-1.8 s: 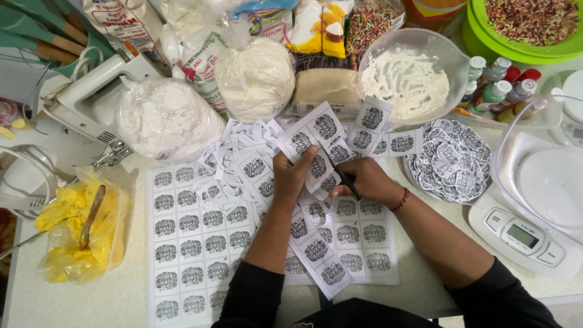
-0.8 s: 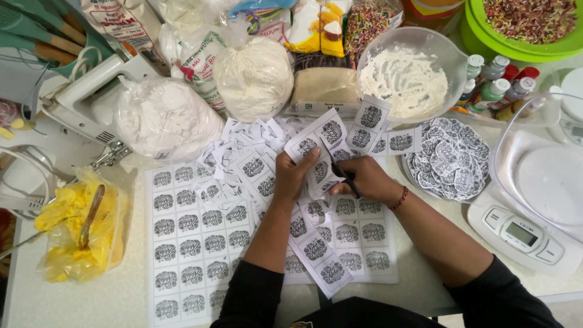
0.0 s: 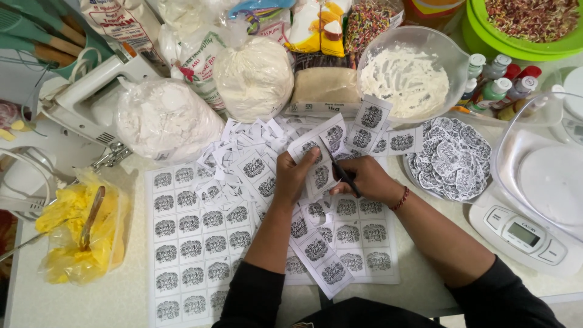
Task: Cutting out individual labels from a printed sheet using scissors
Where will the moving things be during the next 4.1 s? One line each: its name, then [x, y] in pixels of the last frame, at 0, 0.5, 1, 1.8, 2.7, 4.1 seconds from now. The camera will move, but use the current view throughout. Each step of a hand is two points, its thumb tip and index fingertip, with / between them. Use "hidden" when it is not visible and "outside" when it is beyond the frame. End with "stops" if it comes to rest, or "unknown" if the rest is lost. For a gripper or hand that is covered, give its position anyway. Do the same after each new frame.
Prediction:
black-handled scissors: [340, 170] [340, 169] [340, 169] [366, 148] [411, 137] [353, 194]
short three-label strip: [314, 164] [318, 166] [323, 166] [300, 149] [371, 143] [365, 183]
short three-label strip: [339, 148] [338, 146] [340, 142] [306, 141] stops
left hand: [319, 151]/[320, 156] [325, 152]/[323, 160] [328, 156]/[325, 167] [273, 144]/[283, 148] [280, 163]/[269, 147] [183, 261]/[131, 220]
right hand: [329, 192]/[336, 181] [331, 188]/[337, 180] [329, 186]/[342, 181] [344, 162]/[350, 164] [378, 142]/[393, 125] [336, 199]/[345, 173]

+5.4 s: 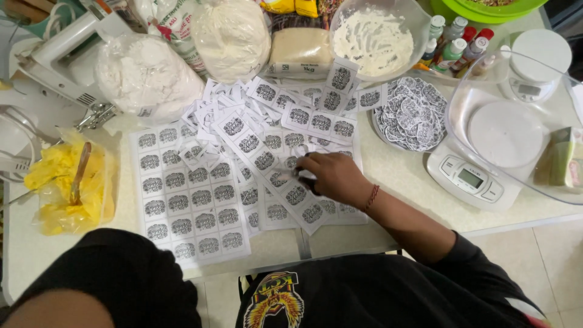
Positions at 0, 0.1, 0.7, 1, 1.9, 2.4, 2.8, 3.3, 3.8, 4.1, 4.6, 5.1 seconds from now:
black-handled scissors: [306, 180] [296, 190] [315, 197] [335, 165] [380, 126] [398, 114] [413, 102] [323, 152] [303, 141] stops
long strip of printed labels: [271, 170] [271, 170] [274, 170] [288, 167] [330, 135] [317, 153] [343, 134] [330, 70] [314, 76] [318, 78] [327, 80] [325, 77]
left hand: [49, 249]/[36, 192] [39, 264]/[27, 205] [239, 185]/[222, 170] [273, 195]/[259, 190] [212, 154]/[197, 125] [266, 143]/[269, 130] [277, 153]/[276, 144] [272, 117]/[273, 113] [279, 126]/[273, 117] stops
right hand: [300, 181]/[297, 164] [294, 205]/[296, 176] [311, 197]/[309, 179] [318, 183]/[319, 161] [352, 143]/[360, 123] [368, 150]/[360, 124] [397, 120]/[392, 99] [315, 171]/[313, 167] [290, 159]/[295, 158] [293, 163]/[300, 161] [294, 162]/[304, 159] [292, 160]/[301, 157]

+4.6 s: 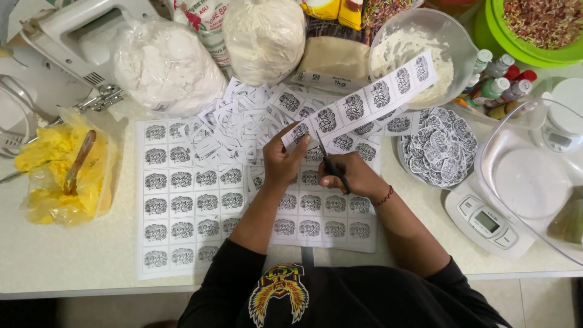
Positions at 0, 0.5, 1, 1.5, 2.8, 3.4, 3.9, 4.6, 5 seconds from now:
black-handled scissors: [330, 164] [327, 161] [327, 161] [327, 160] [330, 158] [378, 143] [383, 163] [395, 146] [366, 159]
long strip of printed labels: [363, 102] [361, 99] [369, 108] [367, 103] [391, 123] [398, 137] [392, 147] [408, 111] [380, 125]
single square label: hidden hidden hidden hidden [299, 139] [322, 151] [312, 152] [314, 157] [313, 160]
left hand: [307, 141]/[302, 127] [303, 141]/[299, 126] [309, 145]/[303, 128] [306, 142]/[300, 125] [305, 141]/[304, 125] [334, 165]/[327, 140] [328, 147]/[319, 146] [331, 152]/[326, 133] [324, 149]/[322, 152]
right hand: [317, 184]/[325, 180] [313, 181]/[321, 176] [313, 181]/[322, 177] [313, 179]/[321, 175] [316, 175]/[324, 172] [363, 147]/[353, 144] [352, 170]/[364, 145] [380, 130]/[399, 125] [351, 142]/[366, 133]

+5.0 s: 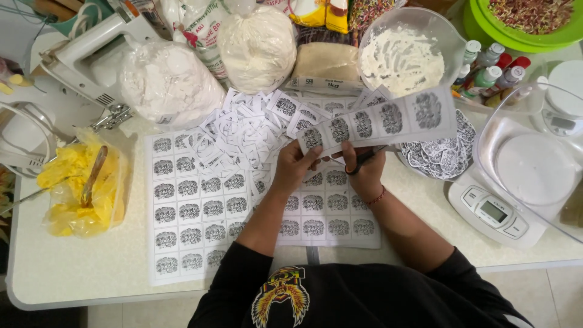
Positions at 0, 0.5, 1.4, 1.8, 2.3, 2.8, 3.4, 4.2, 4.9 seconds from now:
black-handled scissors: [363, 157] [328, 165] [324, 163] [323, 162] [322, 163] [324, 165] [325, 165] [325, 163] [323, 168]
long strip of printed labels: [373, 122] [337, 91] [352, 108] [345, 106] [337, 105] [343, 113] [349, 119] [351, 119] [345, 114]
left hand: [319, 149]/[318, 152] [296, 138]/[294, 141] [307, 140]/[304, 141] [304, 139]/[302, 140] [296, 135]/[294, 134] [307, 140]/[302, 144] [312, 143]/[304, 149] [312, 142]/[301, 136] [305, 144]/[301, 137]
right hand: [346, 141]/[361, 132] [315, 180]/[319, 176] [311, 183]/[326, 178] [311, 181]/[323, 177] [311, 182]/[324, 175] [310, 184]/[321, 176] [310, 183]/[323, 176] [312, 181]/[324, 179] [311, 187]/[321, 177]

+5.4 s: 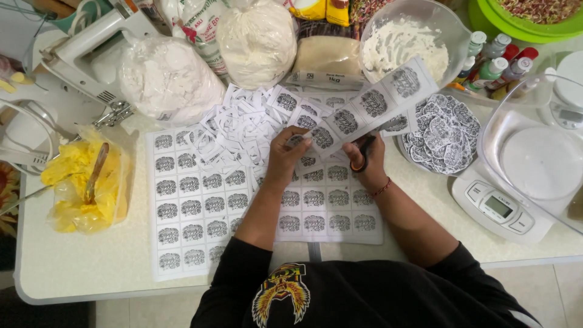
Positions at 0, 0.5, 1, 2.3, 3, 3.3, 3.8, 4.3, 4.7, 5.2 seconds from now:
black-handled scissors: [363, 152] [385, 141] [380, 144] [327, 160] stops
long strip of printed labels: [368, 108] [400, 107] [392, 111] [329, 103] [332, 103] [331, 103] [327, 101] [318, 106] [326, 111] [331, 118]
single square label: [295, 140] [305, 148] [312, 150] hidden hidden hidden hidden hidden hidden hidden
left hand: [310, 141]/[310, 137] [319, 144]/[319, 141] [324, 144]/[320, 144] [298, 138]/[298, 137] [301, 139]/[301, 136] [300, 138]/[300, 134] [299, 137]/[299, 135] [294, 131]/[297, 132] [303, 130]/[304, 135] [311, 137]/[310, 142]
right hand: [338, 143]/[349, 130] [373, 124]/[378, 137] [367, 127]/[371, 135] [313, 180]/[323, 170] stops

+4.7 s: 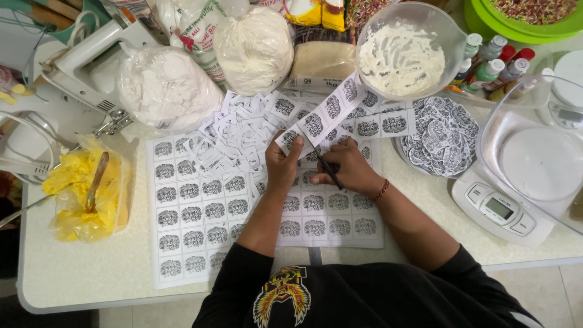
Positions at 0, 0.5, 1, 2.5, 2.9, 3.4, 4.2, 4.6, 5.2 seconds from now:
black-handled scissors: [323, 162] [325, 162] [325, 160] [382, 135] [388, 134] [353, 162] [326, 164] stops
long strip of printed labels: [323, 116] [328, 123] [336, 125] [352, 121] [364, 117] [344, 131] [303, 109] [308, 113] [319, 116]
single square label: hidden hidden hidden [304, 148] [310, 146] [308, 165] stops
left hand: [301, 136]/[301, 141] [308, 142]/[308, 147] [311, 144]/[311, 149] [312, 149]/[310, 136] [308, 141]/[308, 133] [313, 145]/[314, 143] [286, 139]/[286, 136] [291, 141]/[290, 137] [299, 142]/[300, 143]
right hand: [309, 183]/[324, 174] [310, 181]/[324, 172] [310, 179]/[323, 172] [359, 134]/[367, 138] [369, 129]/[371, 137] [336, 147]/[336, 153] [308, 184]/[322, 174] stops

